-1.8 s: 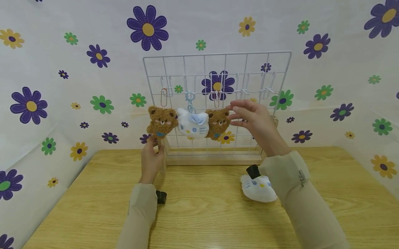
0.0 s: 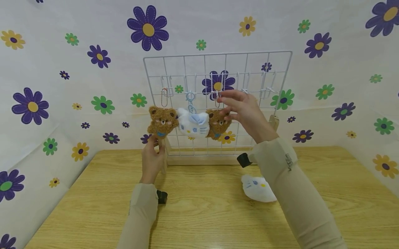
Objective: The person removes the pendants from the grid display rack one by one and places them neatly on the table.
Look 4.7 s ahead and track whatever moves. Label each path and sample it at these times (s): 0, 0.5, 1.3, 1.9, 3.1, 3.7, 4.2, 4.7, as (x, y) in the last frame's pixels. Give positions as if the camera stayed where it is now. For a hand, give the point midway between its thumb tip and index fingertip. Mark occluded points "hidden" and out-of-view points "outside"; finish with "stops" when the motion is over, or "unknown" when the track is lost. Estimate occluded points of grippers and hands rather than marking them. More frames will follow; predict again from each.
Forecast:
brown plush bear pendant: (218, 124) (218, 123) (221, 127) (219, 133) (225, 150) (231, 157) (232, 164) (234, 171)
right hand: (221, 97) (217, 99) (219, 99) (221, 99) (222, 114) (226, 121) (228, 127) (228, 134)

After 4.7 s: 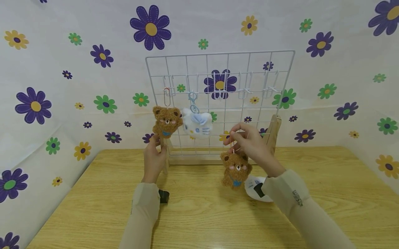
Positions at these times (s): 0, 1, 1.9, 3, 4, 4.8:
brown plush bear pendant: (236, 170) (237, 179) (234, 186) (234, 190) stops
right hand: (230, 133) (230, 145) (228, 154) (230, 163) (232, 135) (225, 122)

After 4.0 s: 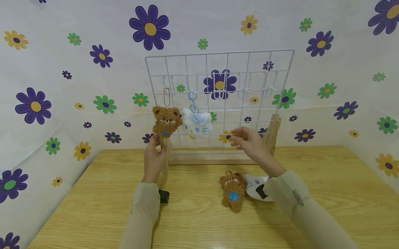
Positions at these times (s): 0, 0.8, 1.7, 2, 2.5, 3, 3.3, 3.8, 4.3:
white Hello Kitty plush pendant: (197, 123) (197, 123) (197, 123) (197, 123) (197, 123) (197, 123) (197, 123) (196, 125) (192, 131)
right hand: (231, 135) (225, 122) (213, 109) (209, 107) (204, 104) (200, 101) (197, 101) (194, 102) (192, 104)

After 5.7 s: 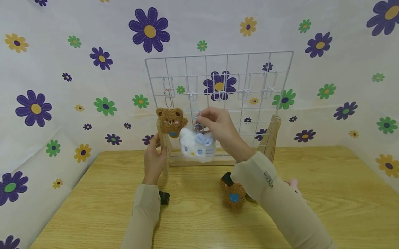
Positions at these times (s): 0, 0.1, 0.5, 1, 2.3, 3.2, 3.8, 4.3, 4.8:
white Hello Kitty plush pendant: (197, 145) (197, 146) (200, 151) (202, 156) (206, 171) (207, 178) (206, 184) (207, 189) (209, 190)
right hand: (199, 119) (200, 120) (201, 124) (204, 128) (208, 143) (208, 151) (207, 157) (207, 162) (206, 164)

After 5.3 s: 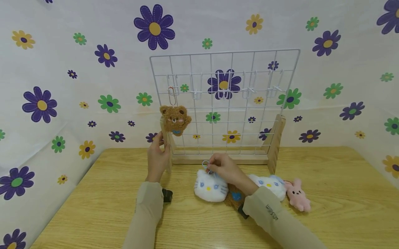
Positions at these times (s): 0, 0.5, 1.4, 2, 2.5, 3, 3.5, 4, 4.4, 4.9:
right hand: (208, 166) (211, 163) (217, 142) (212, 129) (205, 120) (200, 113) (195, 106) (185, 102) (178, 101) (174, 100)

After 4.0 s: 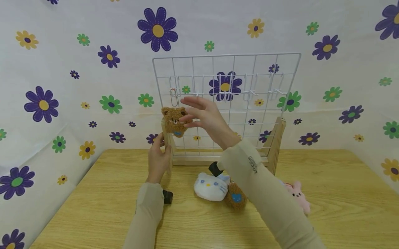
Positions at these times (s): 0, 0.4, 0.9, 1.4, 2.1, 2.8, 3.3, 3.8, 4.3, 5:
brown plush bear pendant: (175, 122) (175, 122) (173, 128) (174, 138) (184, 150) (186, 157) (190, 163) (187, 169) (186, 173) (185, 181)
right hand: (187, 103) (179, 103) (176, 101) (171, 108) (179, 122) (186, 129) (187, 133) (184, 138) (183, 143) (181, 151)

